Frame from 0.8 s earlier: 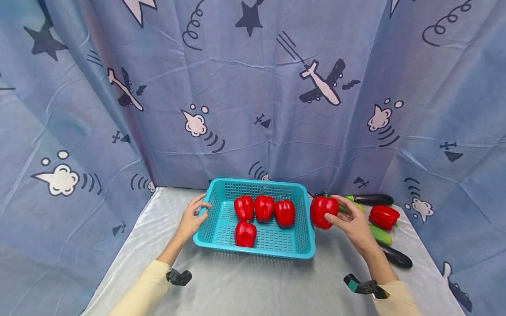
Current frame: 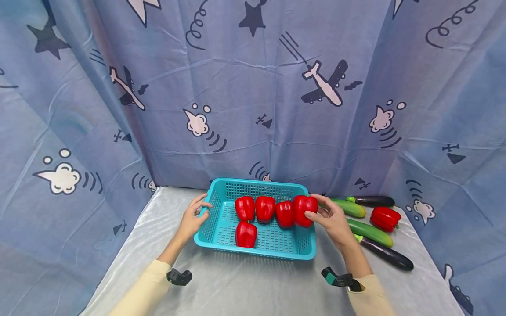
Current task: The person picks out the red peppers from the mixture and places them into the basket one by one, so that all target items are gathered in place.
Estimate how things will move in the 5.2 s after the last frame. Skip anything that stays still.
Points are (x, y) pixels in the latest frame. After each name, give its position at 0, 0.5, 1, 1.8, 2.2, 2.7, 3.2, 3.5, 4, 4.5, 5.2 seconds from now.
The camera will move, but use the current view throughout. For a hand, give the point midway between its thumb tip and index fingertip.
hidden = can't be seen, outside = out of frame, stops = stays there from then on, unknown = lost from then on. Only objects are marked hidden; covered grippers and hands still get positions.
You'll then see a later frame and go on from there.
red bell pepper: (304, 211) (296, 213) (287, 214) (276, 221) (272, 226) (270, 227) (269, 231) (269, 233) stops
right hand: (317, 203) (308, 205) (299, 207) (286, 214) (280, 217) (279, 218) (278, 222) (278, 223) (277, 227) (277, 228) (278, 222)

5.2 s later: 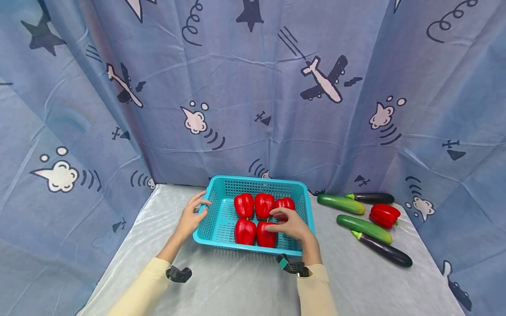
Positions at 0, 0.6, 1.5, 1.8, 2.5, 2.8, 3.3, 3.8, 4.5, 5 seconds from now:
right hand: (277, 220) (286, 208) (310, 206) (324, 206) (355, 216) (366, 217) (380, 218) (394, 217) (403, 216) (401, 213)

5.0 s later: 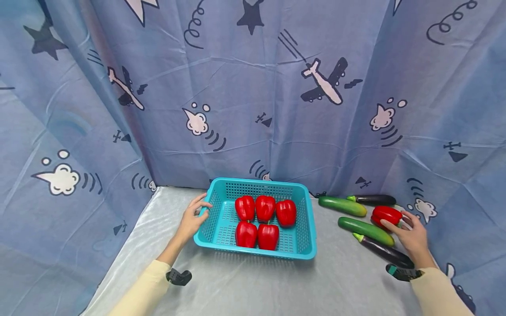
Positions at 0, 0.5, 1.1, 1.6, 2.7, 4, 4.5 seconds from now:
red bell pepper: (386, 218) (386, 218) (391, 214) (388, 211) (367, 211) (333, 212) (315, 217)
right hand: (403, 215) (403, 214) (406, 210) (403, 206) (381, 203) (340, 205) (325, 209)

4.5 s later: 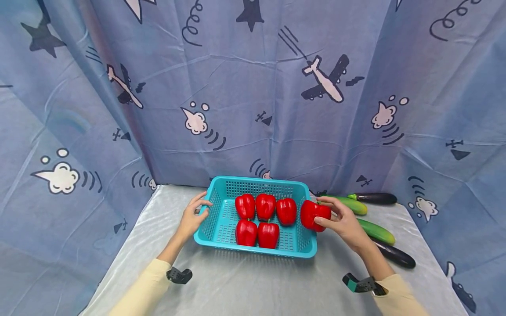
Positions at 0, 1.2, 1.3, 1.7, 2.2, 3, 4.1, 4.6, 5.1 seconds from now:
red bell pepper: (315, 216) (292, 222) (291, 223) (288, 226) (289, 232) (289, 232) (286, 237) stops
right hand: (325, 208) (299, 217) (298, 219) (295, 222) (296, 227) (294, 227) (292, 232) stops

